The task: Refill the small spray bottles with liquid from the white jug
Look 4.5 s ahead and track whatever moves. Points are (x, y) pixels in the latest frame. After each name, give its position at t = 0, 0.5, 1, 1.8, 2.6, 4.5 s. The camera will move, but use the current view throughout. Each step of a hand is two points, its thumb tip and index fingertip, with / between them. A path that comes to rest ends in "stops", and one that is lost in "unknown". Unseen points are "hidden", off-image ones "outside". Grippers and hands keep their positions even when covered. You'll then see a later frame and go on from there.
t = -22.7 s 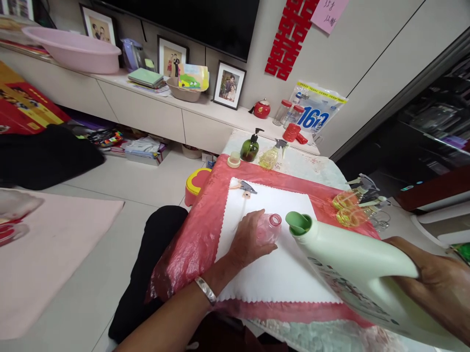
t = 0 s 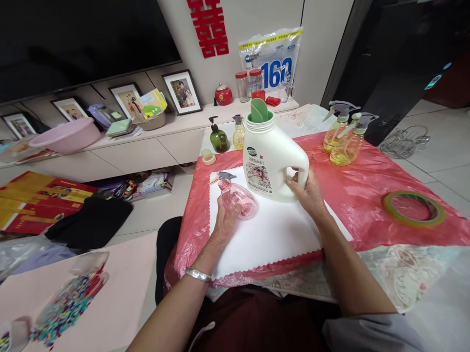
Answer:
white detergent jug with green spout: (270, 161) (270, 162) (271, 159) (272, 162) (264, 154) (264, 154)
small pink translucent bottle: (239, 201) (244, 205) (245, 206) (245, 207) (245, 207) (249, 204)
gray and pink spray trigger head: (224, 177) (224, 177) (224, 177) (225, 178) (189, 165) (302, 191)
left hand: (241, 203)/(231, 188) (252, 215)/(236, 193) (254, 216)/(236, 194) (226, 203)/(223, 195) (195, 202)/(200, 202) (257, 201)/(255, 191)
right hand: (288, 180)/(294, 172) (288, 183)/(293, 171) (288, 184)/(294, 172) (288, 184)/(294, 174) (318, 177)/(321, 171) (301, 201)/(305, 184)

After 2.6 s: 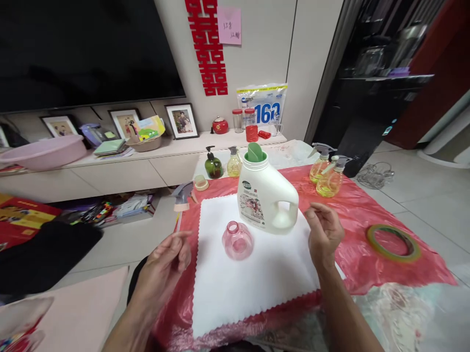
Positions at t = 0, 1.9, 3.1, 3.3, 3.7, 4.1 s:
small pink translucent bottle: (237, 242) (242, 237) (250, 241) (249, 240) stops
gray and pink spray trigger head: (184, 196) (295, 228) (270, 229) (267, 228) (264, 226) (262, 226)
left hand: (188, 237)/(192, 236) (251, 235)/(249, 224) (263, 238)/(259, 223) (262, 238)/(258, 223) (259, 236)/(256, 221) (259, 236)/(255, 223)
right hand: (308, 212)/(311, 205) (296, 241)/(298, 224) (269, 234)/(268, 228) (265, 234)/(263, 227) (263, 233)/(259, 223) (261, 231)/(256, 222)

